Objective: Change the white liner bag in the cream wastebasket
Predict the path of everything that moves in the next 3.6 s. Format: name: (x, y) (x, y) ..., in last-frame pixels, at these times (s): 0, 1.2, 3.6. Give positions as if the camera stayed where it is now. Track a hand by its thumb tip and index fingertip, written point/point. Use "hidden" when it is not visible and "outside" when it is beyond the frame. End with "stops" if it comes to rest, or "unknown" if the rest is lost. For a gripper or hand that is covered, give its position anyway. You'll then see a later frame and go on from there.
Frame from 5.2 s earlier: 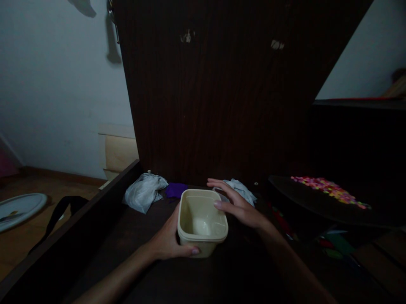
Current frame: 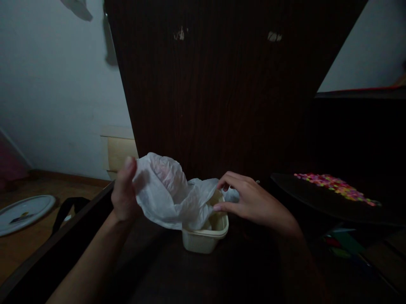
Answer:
white liner bag: (176, 196) (189, 252) (187, 239)
left hand: (142, 156)/(161, 174) outside/(156, 295) (181, 202)/(188, 192)
right hand: (213, 208)/(214, 194) (243, 220)/(230, 220) (200, 229)/(198, 230)

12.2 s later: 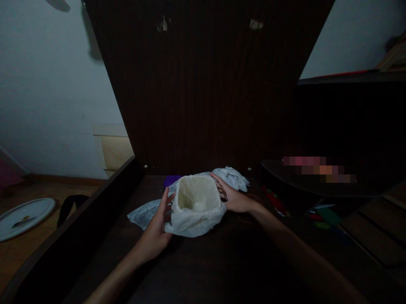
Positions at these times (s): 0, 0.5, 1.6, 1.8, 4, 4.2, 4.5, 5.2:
white liner bag: (193, 211) (194, 209) (196, 220) (196, 219) (197, 214) (198, 216) stops
left hand: (184, 224)/(166, 188) (185, 213)/(185, 192) (154, 211)/(158, 200) (167, 195)/(175, 192) (166, 201)/(187, 174) (170, 205)/(189, 174) (174, 207)/(189, 177) (179, 212)/(192, 185)
right hand: (213, 212)/(208, 172) (208, 205)/(199, 181) unknown

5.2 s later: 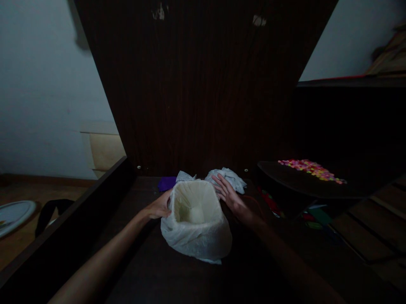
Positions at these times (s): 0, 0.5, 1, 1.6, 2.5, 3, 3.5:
cream wastebasket: (196, 215) (199, 222) (200, 224) (203, 225) (194, 218) (191, 217) (194, 220)
left hand: (175, 219)/(189, 188) (172, 242)/(188, 191) (182, 263)/(189, 195) (183, 262)/(185, 196) (183, 254)/(188, 199) (177, 251)/(190, 205) (182, 256)/(189, 209)
right hand: (233, 203)/(216, 174) (210, 218)/(202, 197) (204, 212)/(196, 204) (237, 204)/(226, 187) unknown

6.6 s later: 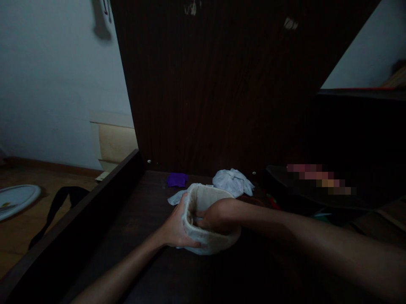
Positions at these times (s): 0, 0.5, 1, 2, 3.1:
brown wastebasket rim ring: (259, 215) (259, 215) (259, 215) (259, 215) (259, 201)
left hand: (205, 250)/(197, 190) (205, 253)/(197, 189) (206, 250)/(200, 193) (206, 245)/(199, 201) (197, 245)/(189, 187)

